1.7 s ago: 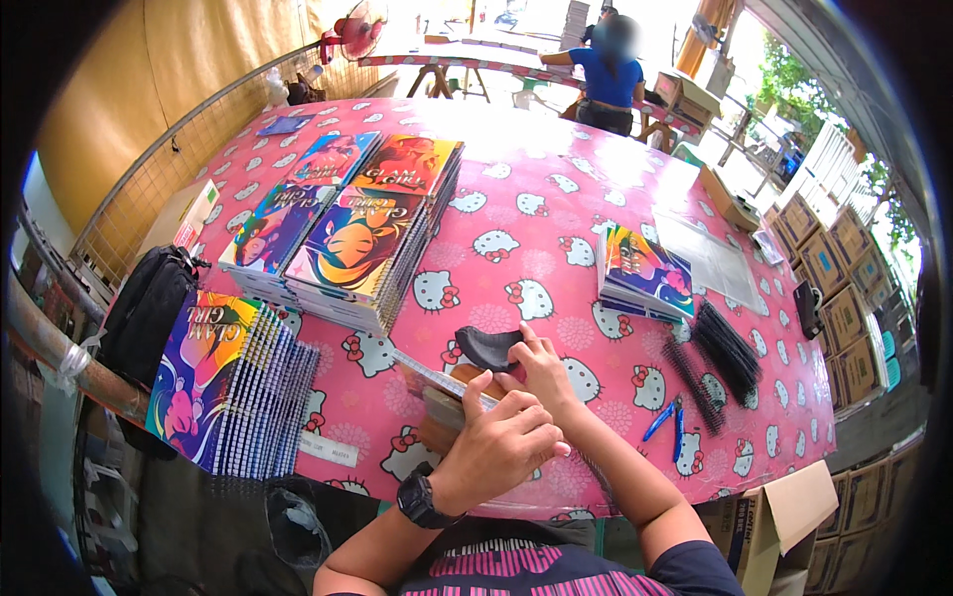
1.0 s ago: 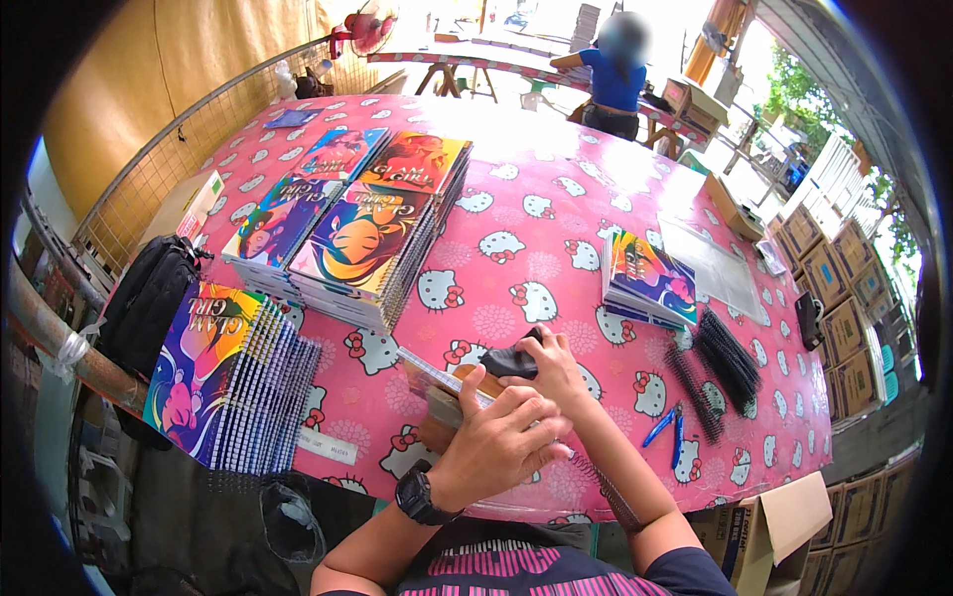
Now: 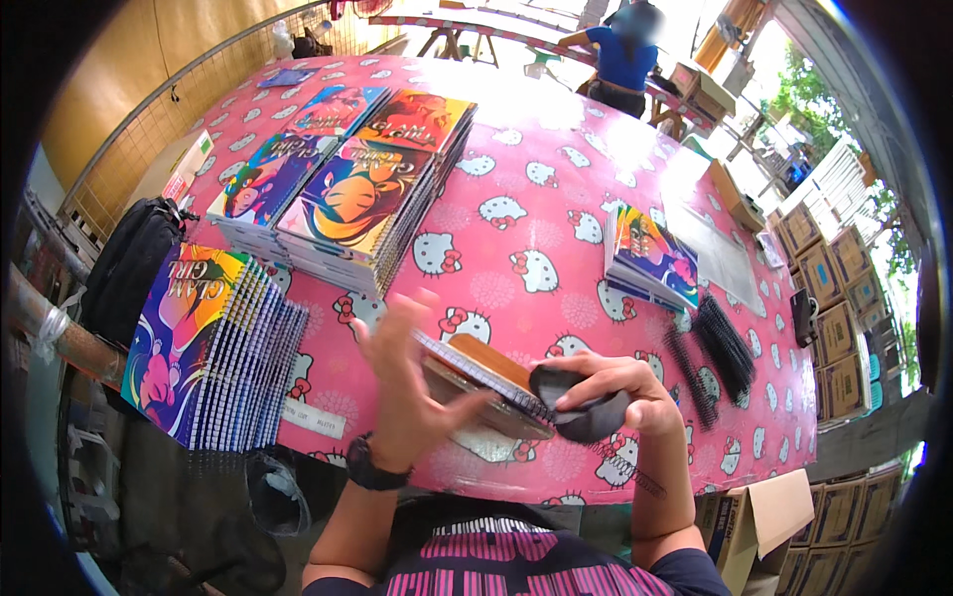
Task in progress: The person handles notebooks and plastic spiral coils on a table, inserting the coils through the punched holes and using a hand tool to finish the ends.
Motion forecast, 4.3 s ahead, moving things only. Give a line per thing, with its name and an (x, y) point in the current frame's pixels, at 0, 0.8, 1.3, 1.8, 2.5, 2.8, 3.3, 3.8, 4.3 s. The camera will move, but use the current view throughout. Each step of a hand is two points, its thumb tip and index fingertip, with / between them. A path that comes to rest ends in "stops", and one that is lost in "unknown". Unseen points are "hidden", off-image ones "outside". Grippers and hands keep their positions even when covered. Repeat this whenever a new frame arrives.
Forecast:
black curved rubber pad: (578, 402) (526, 345) (506, 337) (526, 334) stops
Glam Girl notebook: (476, 378) (503, 385) (508, 380) (519, 377) (540, 387) (520, 365) (170, 296) (169, 344) (174, 339)
black spiral coil: (558, 423) (548, 396) (532, 385) (527, 356) (550, 364) (511, 340) (56, 305) (209, 359) (211, 350)
left hand: (491, 383)/(427, 300) (444, 349)/(427, 307) (442, 346)/(425, 303) (510, 370)/(507, 341) (535, 384)/(537, 366) (504, 367)/(508, 342) (84, 402)/(91, 383) (114, 393)/(115, 363) (77, 496)/(67, 485)
right hand: (622, 423)/(572, 403) (540, 355)/(527, 340) (550, 342)/(499, 332) (547, 395)/(552, 341) (534, 396)/(565, 374) (517, 391)/(536, 366) (668, 286)/(680, 246) (670, 284)/(679, 280) (679, 279)/(696, 284)

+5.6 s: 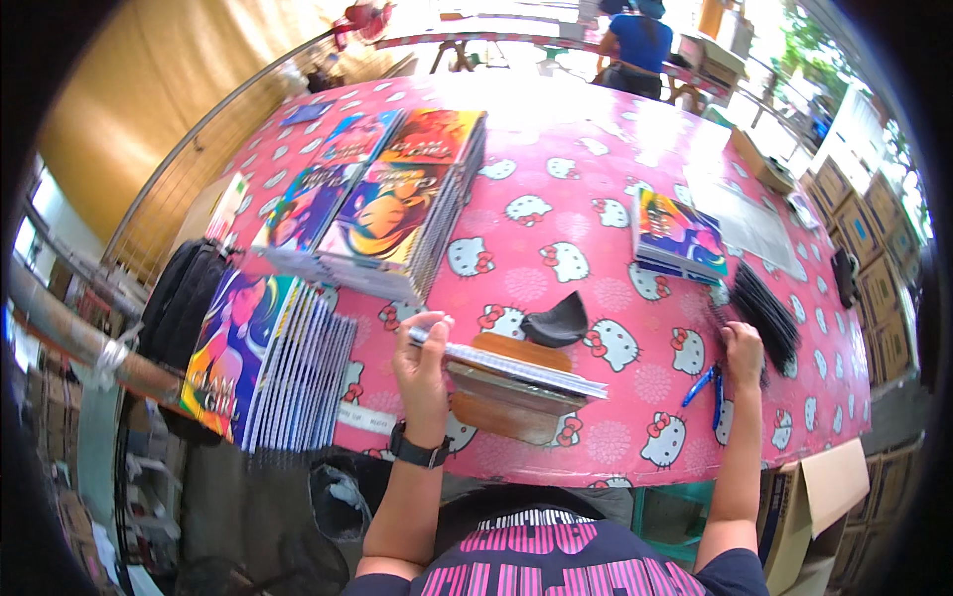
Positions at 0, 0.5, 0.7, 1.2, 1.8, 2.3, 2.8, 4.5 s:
black curved rubber pad: (555, 322) (555, 322) (555, 322) (555, 322) (555, 322) (549, 328) (615, 351) (533, 350)
Glam Girl notebook: (506, 372) (529, 371) (513, 367) (510, 363) (488, 367) (458, 355) (457, 353) (477, 373)
black spiral coil: (730, 320) (708, 338) (643, 376) (627, 386) (607, 405) (619, 425) (621, 411) (579, 410)
left hand: (438, 325)/(436, 311) (564, 393)/(524, 333) (608, 407)/(591, 359) (602, 391)/(594, 360) (590, 412)/(597, 383) (587, 409)/(595, 390) (598, 410)/(584, 389) (468, 363)/(413, 313)
right hand: (724, 330)/(729, 325) (701, 347)/(686, 326) (640, 383)/(627, 362) (624, 388)/(624, 377) (606, 401)/(593, 363) (544, 349)/(555, 309) (649, 374)/(607, 358) (556, 375)/(534, 353)

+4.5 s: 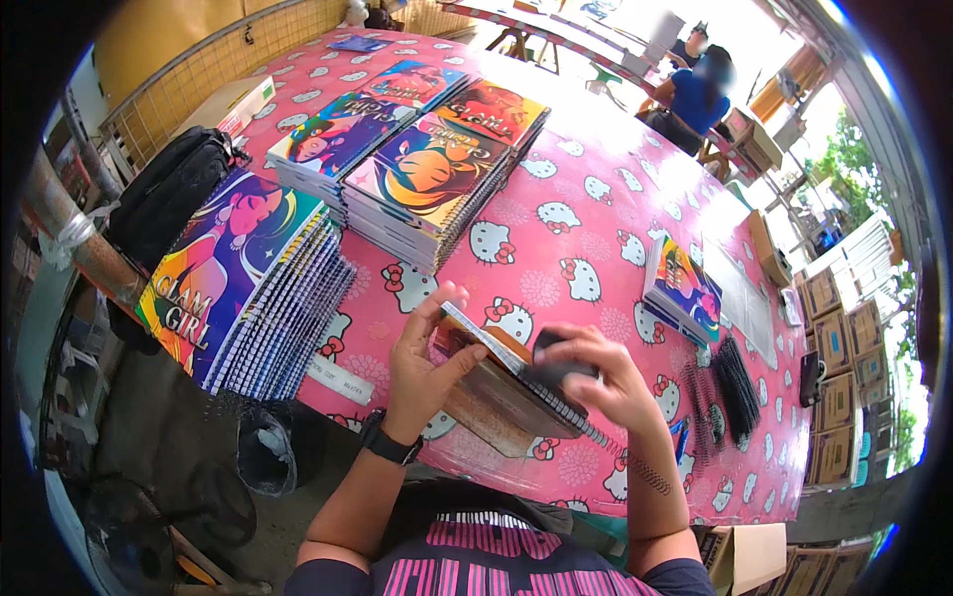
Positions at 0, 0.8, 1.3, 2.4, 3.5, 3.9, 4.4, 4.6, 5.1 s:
black curved rubber pad: (560, 362) (531, 330) (538, 322) (596, 363) stops
Glam Girl notebook: (503, 370) (528, 380) (543, 377) (551, 368) (213, 260) stops
Glam Girl notebook: (689, 286) (689, 286) (689, 286) (689, 286) (678, 290) (685, 288) (692, 294) (693, 293) (708, 239)
black spiral coil: (596, 434) (569, 398) (556, 375) (559, 345) (254, 290) stops
left hand: (481, 354)/(438, 284) (467, 328)/(466, 293) (486, 332)/(488, 305) (441, 342)/(438, 301) (294, 382)/(277, 295) (404, 386)/(379, 346) (393, 374)/(370, 338) (408, 381)/(384, 339) (467, 384)/(483, 314)
right hand: (580, 394)/(556, 365) (557, 344)/(531, 324) (547, 346)/(540, 315) (656, 387)/(698, 317) (703, 315)/(712, 325) (673, 306)/(695, 291) (650, 300)/(649, 285) (653, 301)/(650, 285) (704, 278)/(701, 264)

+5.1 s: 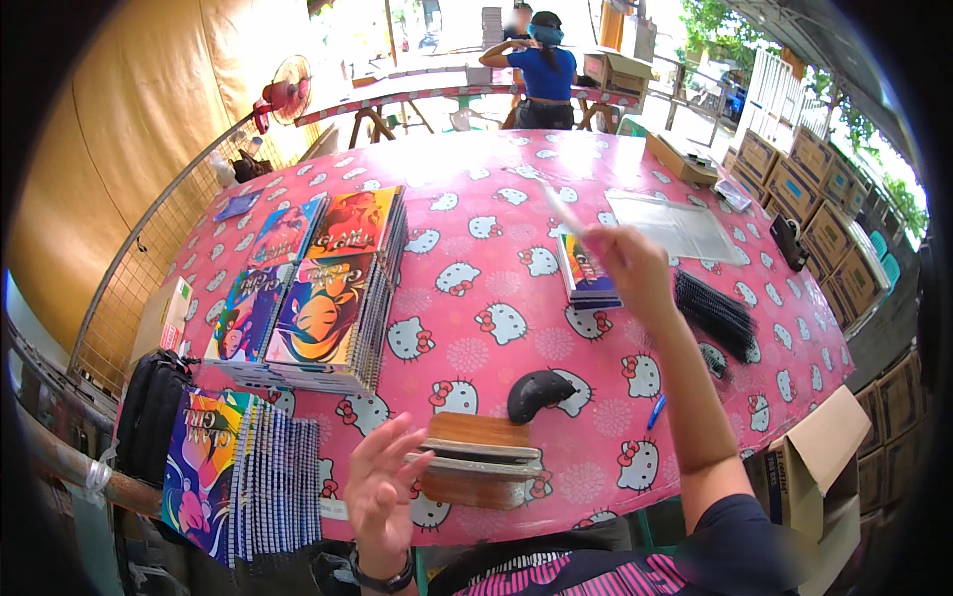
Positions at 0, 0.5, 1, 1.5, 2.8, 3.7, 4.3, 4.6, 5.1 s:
black curved rubber pad: (539, 393) (539, 393) (539, 393) (539, 393) (539, 393) (539, 393) (554, 388) (578, 422) (578, 460)
Glam Girl notebook: (578, 223) (444, 412) (487, 449) (452, 453) (457, 445) (452, 443) (450, 450) (459, 451) (457, 453)
black spiral coil: hidden hidden hidden hidden (599, 449) (584, 470) (606, 474) stops
left hand: (387, 489)/(393, 424) (386, 469)/(363, 423) (415, 451)/(408, 414) (381, 429)/(381, 415) (567, 461)/(540, 437) (568, 478)/(565, 459) (554, 470)/(548, 448) (553, 469)/(536, 453) (514, 467)/(502, 424)
right hand: (599, 259)/(588, 249) (531, 459)/(545, 410) (552, 482)/(551, 458) (589, 406)/(580, 396) (600, 460)/(590, 437) (589, 466)/(577, 443) (579, 409)/(573, 385) (574, 452)/(583, 407) (600, 467)/(563, 445)

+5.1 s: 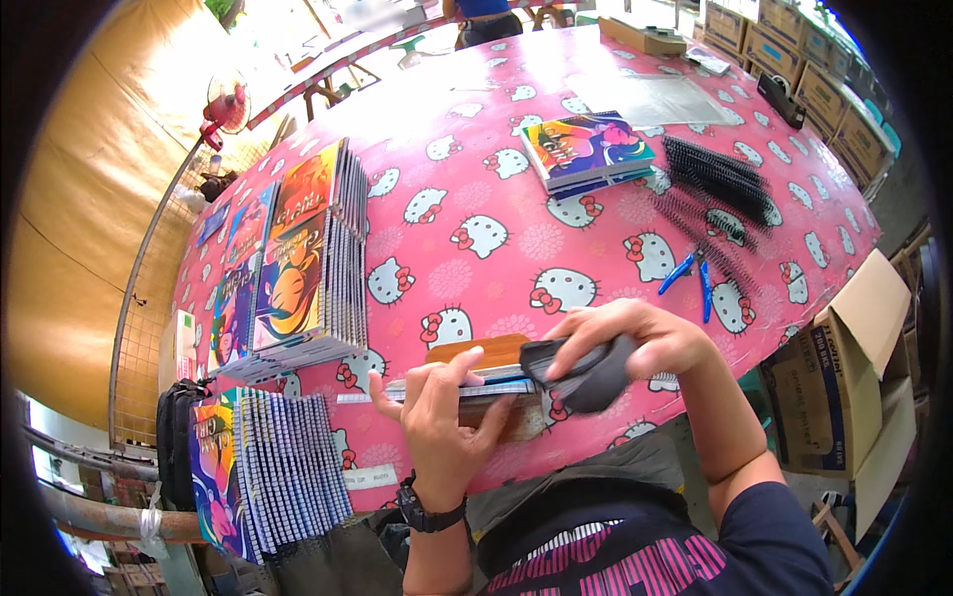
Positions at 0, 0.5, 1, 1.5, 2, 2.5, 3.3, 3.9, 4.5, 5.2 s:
black curved rubber pad: (581, 372) (537, 371) (509, 351) (497, 322) (457, 323) (435, 325) (479, 319) stops
Glam Girl notebook: (447, 393) (431, 389) (453, 392) (473, 375) (486, 370) (493, 368) (561, 390) (538, 384) (479, 391) (179, 443)
black spiral coil: (625, 386) (602, 374) (584, 395) (557, 357) (519, 363) (511, 359) (613, 379) (602, 370) (468, 385) (105, 470)
left hand: (511, 395)/(479, 348) (512, 393)/(462, 339) (410, 389)/(337, 375) (392, 387)/(359, 365) (400, 387)/(365, 365) (403, 385)/(366, 362) (479, 420)/(448, 410) (455, 432)/(421, 426) (469, 402)/(446, 395) (156, 552)/(138, 544)
right hand: (605, 376)/(558, 357) (549, 370)/(525, 344) (527, 369)/(504, 337) (508, 339)/(498, 309) (468, 341)/(449, 328) (433, 336)/(428, 327) (476, 458)/(434, 370) (451, 463)/(452, 416) (470, 414)/(462, 398) (246, 508)/(208, 457)

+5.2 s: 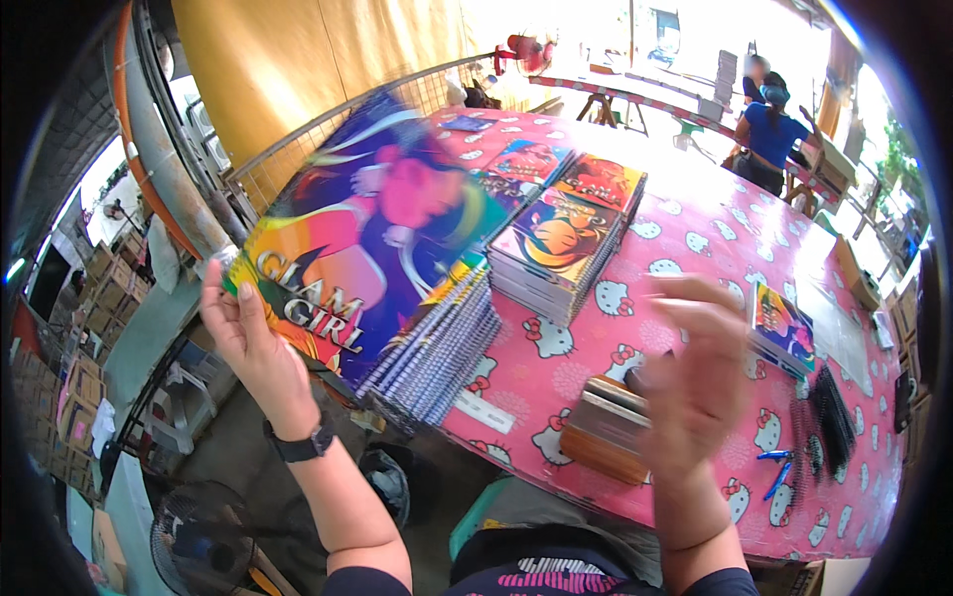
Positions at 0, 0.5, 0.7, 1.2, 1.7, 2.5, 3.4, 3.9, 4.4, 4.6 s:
Glam Girl notebook: (365, 238) (402, 300) (392, 300) (360, 295) (411, 282) stops
stack of unbound notebooks: (783, 329) (783, 329) (783, 329) (783, 329) (776, 334) (765, 340) (753, 325) (748, 320) (762, 314) (727, 314)
black spiral coil: (290, 179) (446, 318) (435, 323) (398, 322) (470, 311) hidden hidden hidden hidden hidden
left hand: (259, 283)/(239, 258) (299, 312)/(315, 294) (286, 310)/(302, 292) (282, 322)/(284, 302) (389, 397)/(406, 395) (709, 319)/(705, 312) (746, 282)/(739, 296) (743, 278)/(739, 291) (732, 306)/(745, 276) (691, 301)/(703, 280)
right hand: (616, 352)/(644, 299) (468, 232)/(464, 238) (462, 231)/(458, 238) (573, 297)/(594, 245) (766, 351)/(765, 340) (789, 348)/(802, 360) (773, 353)/(783, 359) (770, 351)/(781, 357) (780, 344)/(792, 333) (749, 340)/(771, 317)

